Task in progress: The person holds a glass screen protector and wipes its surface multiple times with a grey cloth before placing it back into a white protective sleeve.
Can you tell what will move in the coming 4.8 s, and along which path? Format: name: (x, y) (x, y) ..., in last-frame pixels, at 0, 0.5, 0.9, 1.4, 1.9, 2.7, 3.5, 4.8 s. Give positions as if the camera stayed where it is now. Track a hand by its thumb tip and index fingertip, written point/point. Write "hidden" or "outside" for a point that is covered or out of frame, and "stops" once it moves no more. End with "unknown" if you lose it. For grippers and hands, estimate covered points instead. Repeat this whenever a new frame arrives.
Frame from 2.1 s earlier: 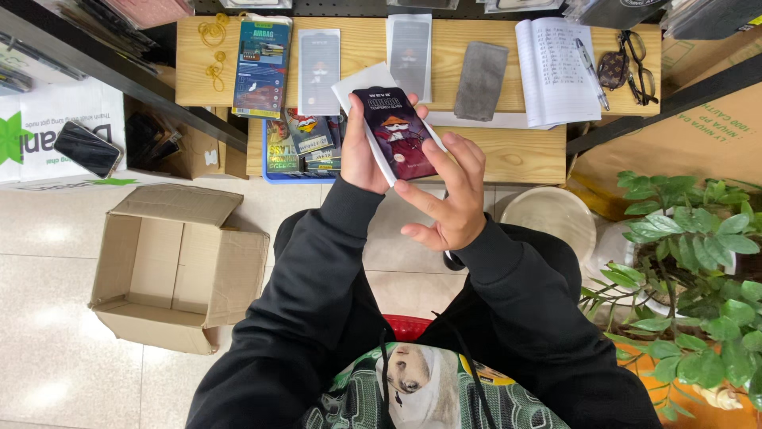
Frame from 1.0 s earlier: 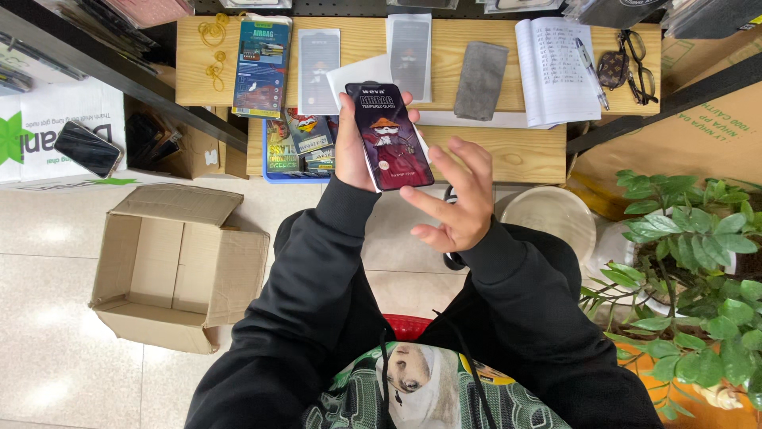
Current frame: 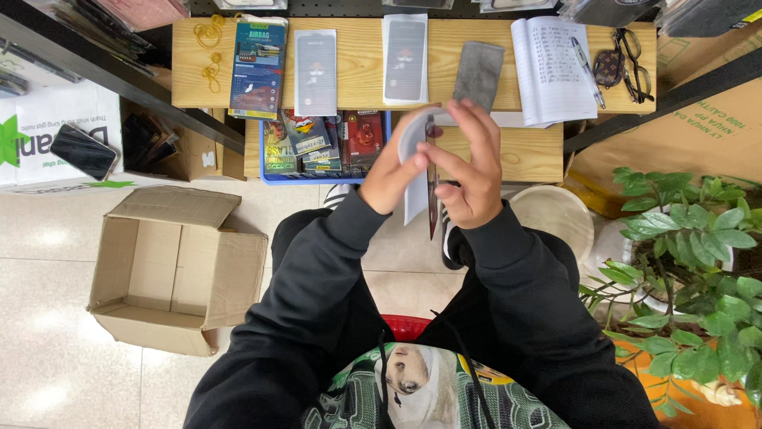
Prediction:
glass screen protector with purple printed backing: (431, 179) (435, 177) (434, 166) (437, 161) (470, 160) (471, 160) (454, 145) (416, 154)
white protective sleeve: (413, 155) (425, 149) (424, 149) (430, 143) (407, 134) (415, 135) (421, 139) (384, 127)
left hand: (427, 153)/(442, 104) (448, 194)/(428, 96) (450, 188)/(424, 96) (457, 186)/(423, 97) (435, 147)/(418, 101) (443, 151)/(424, 104) (438, 150)/(439, 112) (371, 125)/(452, 149)
right hand: (440, 195)/(419, 144) (465, 179)/(441, 128) (454, 184)/(440, 131) (440, 163)/(442, 108) (525, 114)/(466, 89) (524, 112)/(464, 96) (482, 122)/(480, 86) (545, 76)/(487, 102)

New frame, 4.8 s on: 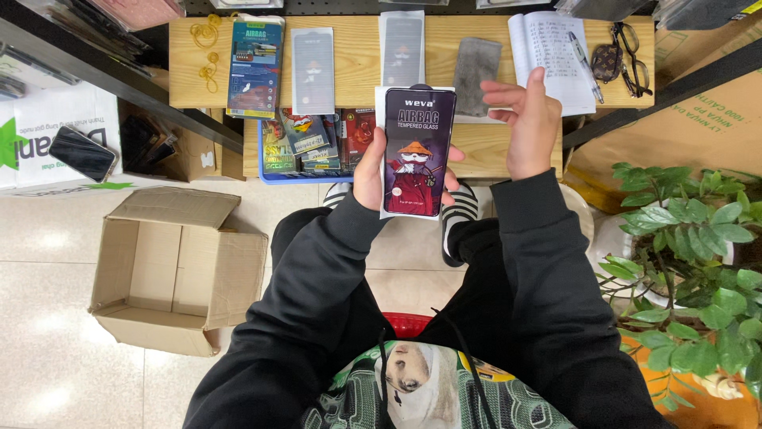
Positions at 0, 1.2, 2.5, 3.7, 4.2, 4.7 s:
glass screen protector with purple printed backing: (416, 151) (408, 141) (377, 128) (424, 148) (368, 113) (424, 139)
white protective sleeve: (383, 125) (373, 116) (339, 107) (406, 119) (325, 84) (410, 114)
grey cloth: (476, 75) (474, 81) (445, 124) (458, 128) (407, 164) (455, 125)
left hand: (370, 123)/(452, 146) (367, 117)/(441, 129) (338, 119)/(391, 102) (410, 128)/(440, 122) (334, 102)/(387, 90) (412, 122)/(440, 123)
right hand: (544, 72)/(487, 99) (469, 98)/(487, 99) (446, 117)/(444, 118) (460, 104)/(481, 101) (405, 152)/(422, 150) (461, 104)/(477, 101)

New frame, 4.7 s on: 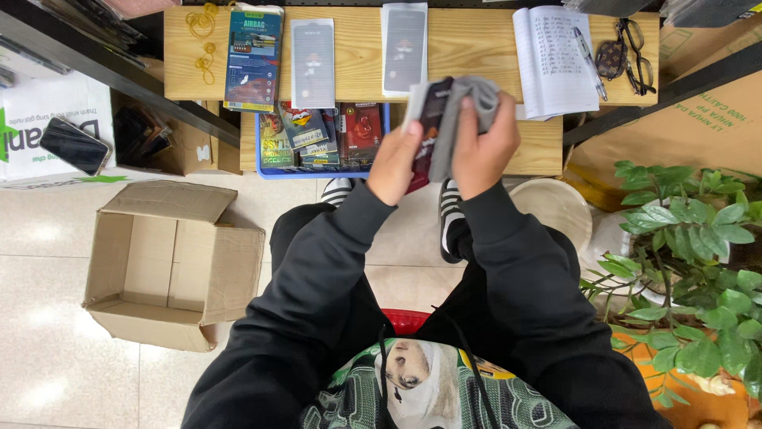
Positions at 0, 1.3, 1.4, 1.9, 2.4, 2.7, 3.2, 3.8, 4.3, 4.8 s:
glass screen protector with purple printed backing: (429, 133) (425, 141) (425, 139) (419, 166) (419, 165) (416, 171) (407, 136) (359, 106) (421, 169) (410, 175)
white protective sleeve: (414, 107) (411, 108) (409, 103) (415, 104) (406, 110) (405, 102) (377, 92) (316, 61) (408, 108) (390, 100)
grey cloth: (462, 119) (473, 116) (479, 107) (440, 115) (432, 115) (430, 116) (425, 134) (387, 187) (441, 116) (435, 124)
left hand: (416, 116)/(445, 118) (413, 117)/(437, 122) (409, 113)/(432, 118) (418, 113)/(440, 110) (417, 113)/(436, 126) (408, 115)/(435, 112) (385, 117)/(410, 108) (321, 82)/(375, 63) (418, 123)/(442, 110) (404, 116)/(423, 112)
right hand: (467, 97)/(483, 95) (474, 93)/(489, 99) (482, 89)/(497, 96) (434, 118)/(439, 100) (439, 121)/(433, 101) (430, 129)/(424, 104) (409, 153)/(396, 131) (387, 200)/(375, 186) (441, 120)/(444, 103) (414, 149)/(409, 121)

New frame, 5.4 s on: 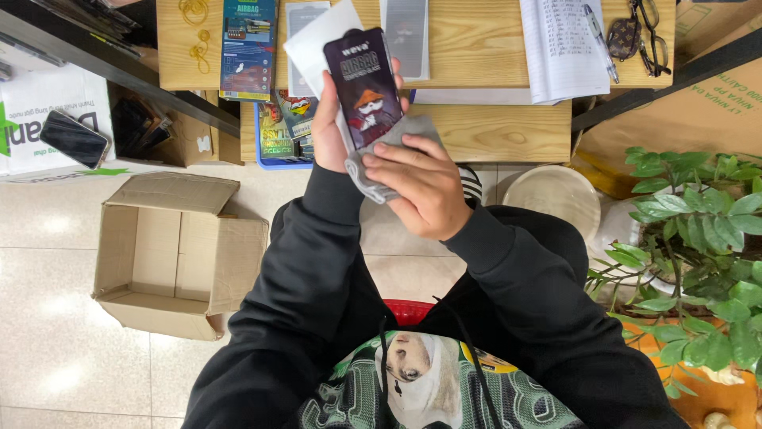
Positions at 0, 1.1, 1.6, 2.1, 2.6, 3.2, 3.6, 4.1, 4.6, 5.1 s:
glass screen protector with purple printed backing: (366, 92) (362, 97) (428, 135) (432, 179) (416, 164) (363, 100) (377, 96) (344, 90) (352, 90) (433, 161)
white protective sleeve: (318, 48) (313, 49) (409, 92) (421, 106) (402, 94) (315, 54) (333, 60) (291, 47) (297, 44) (416, 103)
grey cloth: (391, 161) (409, 155) (467, 117) (453, 120) (432, 125) (388, 180) (399, 159) (381, 168) (408, 152) (456, 106)
left hand: (325, 74)/(383, 53) (320, 74)/(376, 46) (418, 109)/(442, 105) (426, 114)/(448, 119) (409, 110)/(431, 105) (320, 73)/(388, 60) (340, 77)/(408, 71) (300, 65)/(361, 43) (306, 64)/(367, 40) (426, 110)/(452, 98)
right hand: (386, 183)/(368, 171) (403, 144)/(419, 135) (468, 93)/(478, 99) (450, 106)/(464, 110) (431, 117)/(440, 120) (385, 169)/(392, 161) (377, 167)/(380, 156) (381, 166)/(372, 165) (406, 152)/(403, 150) (444, 107)/(456, 92)

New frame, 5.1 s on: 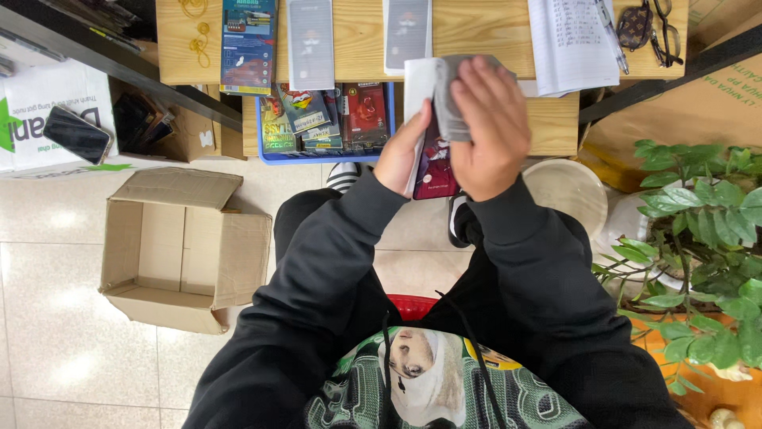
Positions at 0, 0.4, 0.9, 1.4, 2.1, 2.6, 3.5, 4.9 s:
glass screen protector with purple printed backing: (436, 155) (413, 100) (388, 105) (398, 113) (415, 124) (414, 126) (415, 126) (417, 136)
white protective sleeve: (418, 95) (372, 67) (335, 60) (352, 66) (375, 75) (372, 71) (373, 69) (374, 83)
grey cloth: (458, 98) (429, 134) (392, 217) (512, 93) (488, 67) (485, 53) stops
left hand: (428, 103)/(455, 90) (379, 87)/(430, 72) (344, 75)/(410, 55) (354, 80)/(425, 66) (377, 90)/(442, 80) (376, 90)/(443, 82) (378, 85)/(436, 87) (381, 108)/(430, 96)
right hand: (446, 100)/(459, 83) (399, 162)/(394, 146) (411, 219)/(392, 211) (550, 56)/(526, 60) (519, 28)/(500, 30) (506, 16)/(496, 25) (458, 98)/(450, 92) (464, 122)/(450, 117)

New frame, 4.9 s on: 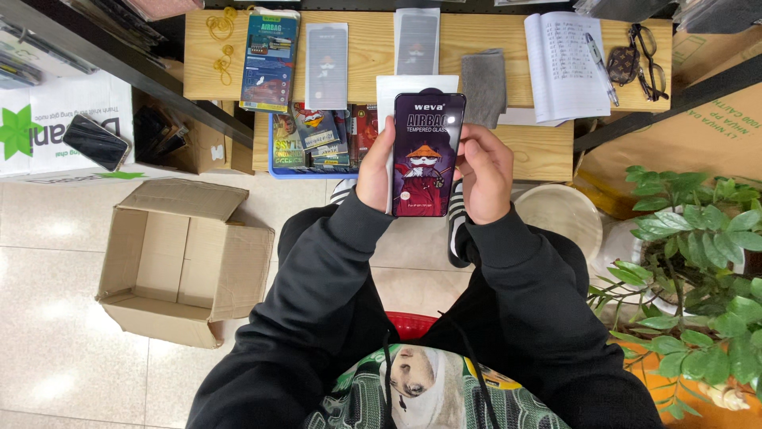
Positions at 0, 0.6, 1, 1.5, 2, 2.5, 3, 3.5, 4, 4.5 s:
glass screen protector with purple printed backing: (425, 154) (428, 157) (424, 152) (445, 163) (473, 168) (500, 168) (501, 152) (496, 149) (504, 157) (529, 152)
white protective sleeve: (388, 105) (390, 106) (388, 103) (423, 118) (430, 151) (409, 134) (428, 139) (429, 139) (434, 150) (436, 155)
left hand: (393, 127)/(438, 118) (391, 130)/(437, 120) (394, 119)/(441, 115) (424, 126)/(464, 140) (448, 132)/(467, 137) (400, 114)/(415, 121) (427, 120)/(425, 126) (434, 124)/(427, 129) (435, 121)/(432, 131) (440, 148)/(427, 157)
right hand: (469, 142)/(455, 138) (473, 145)/(460, 143) (470, 141)/(457, 134) (494, 120)/(463, 105) (528, 138)/(454, 115) (579, 152)/(477, 106) (562, 115)/(489, 90) (536, 117)/(489, 90) (583, 121)/(482, 90) (618, 121)/(518, 83)

